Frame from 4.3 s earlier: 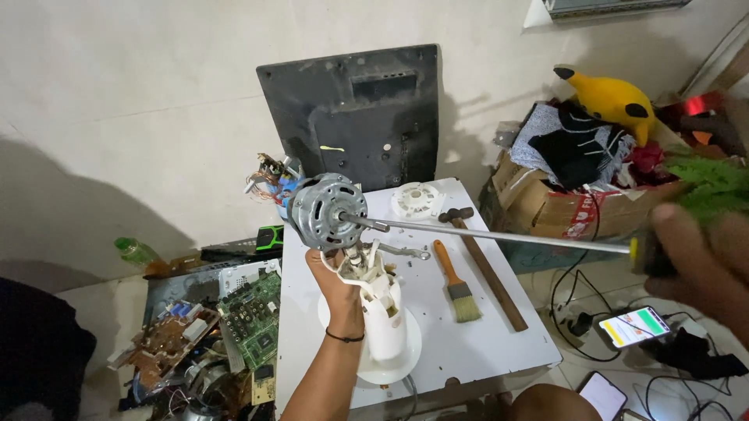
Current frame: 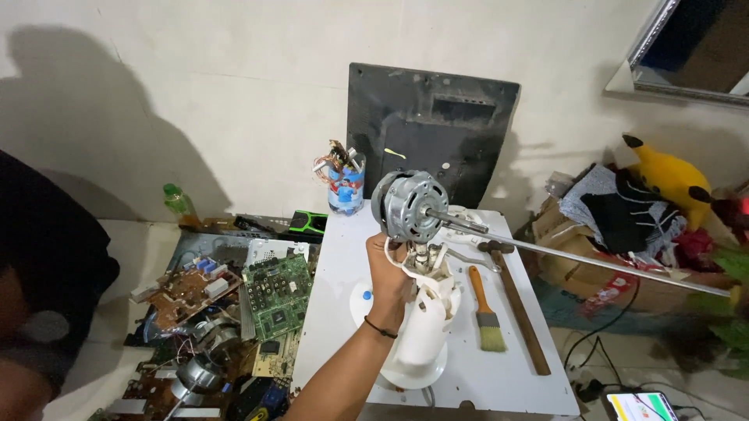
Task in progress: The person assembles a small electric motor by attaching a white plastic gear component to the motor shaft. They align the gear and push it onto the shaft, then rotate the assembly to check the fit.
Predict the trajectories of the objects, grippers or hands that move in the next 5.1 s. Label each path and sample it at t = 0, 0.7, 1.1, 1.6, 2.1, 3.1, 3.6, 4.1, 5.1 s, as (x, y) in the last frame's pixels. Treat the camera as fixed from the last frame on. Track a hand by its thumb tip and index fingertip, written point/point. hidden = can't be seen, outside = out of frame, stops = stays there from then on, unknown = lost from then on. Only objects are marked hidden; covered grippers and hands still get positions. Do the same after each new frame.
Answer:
long screwdriver with black and yellow handle: hidden (644, 289) (665, 296) (721, 310) (706, 317) (687, 301) (661, 305) (657, 295) (659, 355)
left hand: (418, 239)/(414, 248) (422, 243)/(419, 245) (356, 245)/(414, 223) (384, 203)/(401, 192) (414, 207)/(397, 221) (423, 209)/(421, 212) (420, 209)/(408, 200) (419, 211)/(411, 227) (382, 214)/(392, 245)

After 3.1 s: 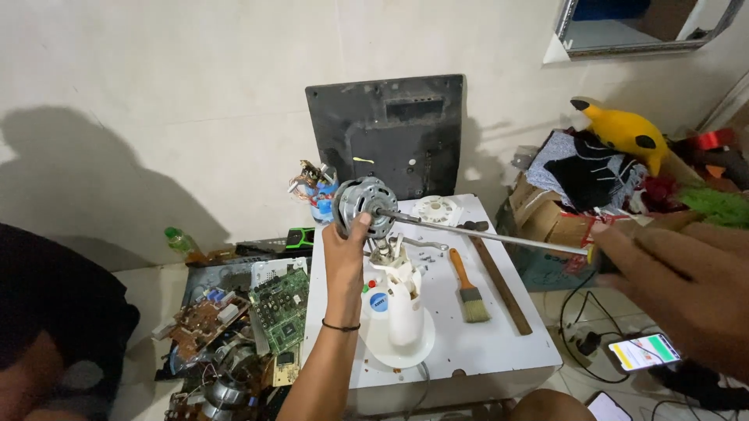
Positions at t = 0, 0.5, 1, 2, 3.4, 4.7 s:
long screwdriver with black and yellow handle: (550, 247) (550, 253) (549, 246) (593, 297) (442, 331) (442, 331)
cream plastic gearbox with white knob and black capacitor: hidden hidden hidden hidden (308, 287) (269, 330)
left hand: (369, 211)/(373, 213) (368, 211)/(362, 205) (369, 213)/(366, 228) (337, 222)/(354, 246) (321, 294)/(306, 275) (247, 331)/(259, 311)
right hand: (603, 288)/(597, 229) (605, 321)/(572, 221) (616, 283)/(590, 233) (616, 336)/(608, 308) (458, 288)/(462, 297) (388, 180)/(379, 190)

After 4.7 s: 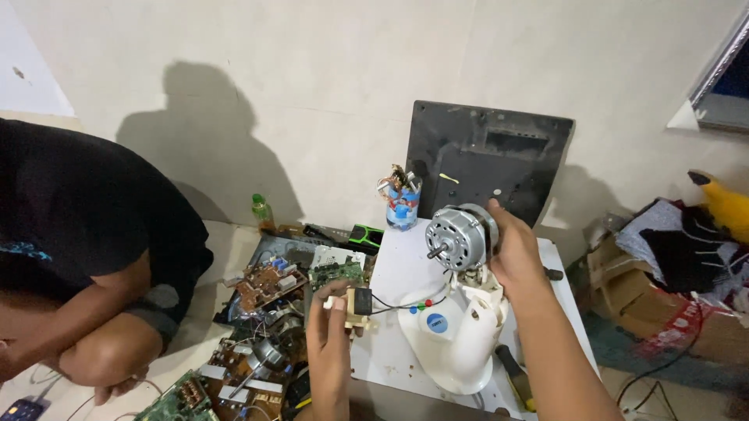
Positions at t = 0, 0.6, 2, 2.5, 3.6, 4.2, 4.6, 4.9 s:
cream plastic gearbox with white knob and black capacitor: (352, 305) (355, 297) (369, 288) (365, 307) (407, 259) (402, 259) (406, 253) (407, 253)
left hand: (336, 299)/(347, 285) (341, 295)/(349, 285) (345, 294)/(344, 284) (345, 314)/(346, 301) (427, 292)/(386, 242) (424, 289)/(385, 244) (421, 284)/(388, 237) (421, 282)/(388, 235)
right hand: (491, 201)/(477, 209) (490, 202)/(486, 214) (491, 205)/(482, 215) (492, 205)/(483, 217) (490, 206)/(479, 217) (497, 206)/(482, 210) (506, 217)/(510, 211) (446, 301)/(473, 289)

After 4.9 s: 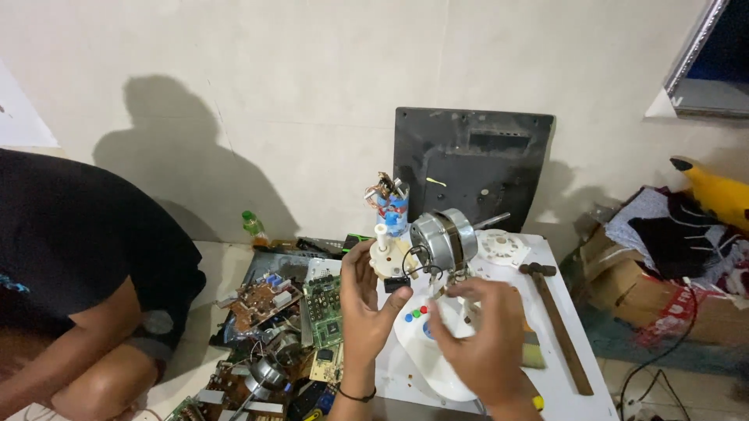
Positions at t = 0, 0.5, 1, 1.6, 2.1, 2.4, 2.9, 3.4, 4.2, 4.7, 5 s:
left hand: (405, 286)/(371, 242) (403, 287)/(372, 244) (403, 292)/(373, 246) (404, 290)/(374, 245) (406, 291)/(375, 244) (405, 291)/(377, 245) (408, 292)/(378, 246) (405, 293)/(380, 244) (400, 287)/(379, 235) (390, 291)/(372, 237) (393, 292)/(374, 236)
right hand: (432, 304)/(458, 289) (422, 293)/(430, 290) (431, 286)/(434, 287) (432, 289)/(435, 283) (445, 289)/(439, 286) (430, 297)/(433, 287) (436, 293)/(436, 288) (431, 300)/(434, 290) (440, 279)/(430, 265) (428, 279)/(430, 280) (434, 287)/(425, 287)

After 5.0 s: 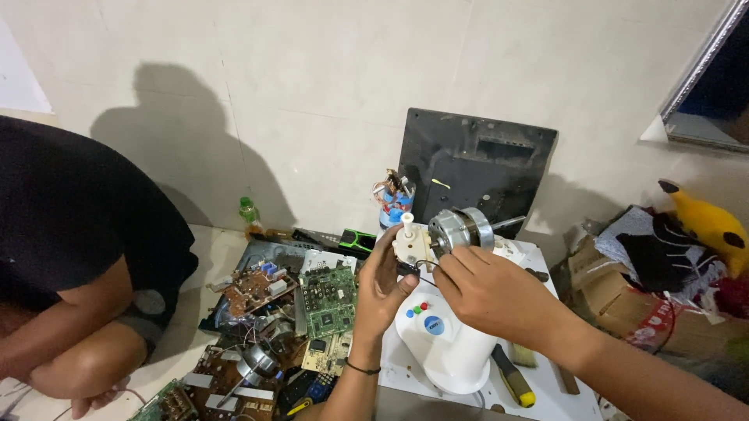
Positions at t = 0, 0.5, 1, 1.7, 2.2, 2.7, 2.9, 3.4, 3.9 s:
cream plastic gearbox with white knob and black capacitor: (411, 246) (409, 245) (413, 243) (406, 249) (413, 270) (420, 271) stops
left hand: (422, 277)/(402, 224) (421, 274)/(400, 224) (426, 273)/(404, 223) (420, 279)/(386, 231) (421, 296)/(402, 251) (424, 293)/(415, 250) (415, 289)/(414, 250) (431, 297)/(409, 248) (433, 296)/(411, 247)
right hand: (455, 277)/(446, 276) (446, 277)/(445, 275) (451, 279)/(449, 274) (451, 296)/(444, 279) (424, 302)/(427, 293) (429, 303)/(432, 300) (427, 307)/(430, 302) (440, 303)/(442, 291) (442, 301)/(441, 291)

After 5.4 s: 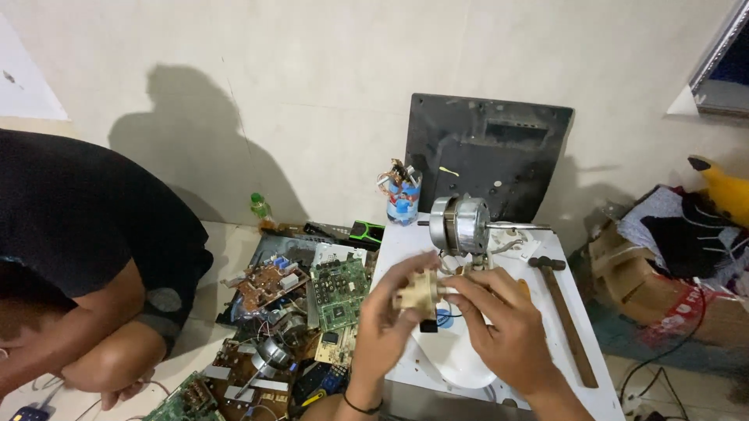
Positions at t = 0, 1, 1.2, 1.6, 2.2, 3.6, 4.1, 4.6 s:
cream plastic gearbox with white knob and black capacitor: (420, 292) (417, 301) (415, 303) (419, 305) (426, 313) (381, 287) (375, 288) (383, 301)
left hand: (425, 303)/(430, 262) (435, 319)/(422, 272) (436, 324)/(419, 276) (442, 328)/(423, 278) (450, 338)/(430, 284) (356, 280)/(364, 261) (349, 277)/(370, 264) (369, 291)/(375, 279)
right hand: (454, 298)/(443, 281) (457, 308)/(455, 298) (466, 302)/(455, 290) (471, 312)/(462, 286) (480, 300)/(469, 310) (463, 312)/(528, 265) (474, 299)/(508, 268) (474, 295)/(501, 264)

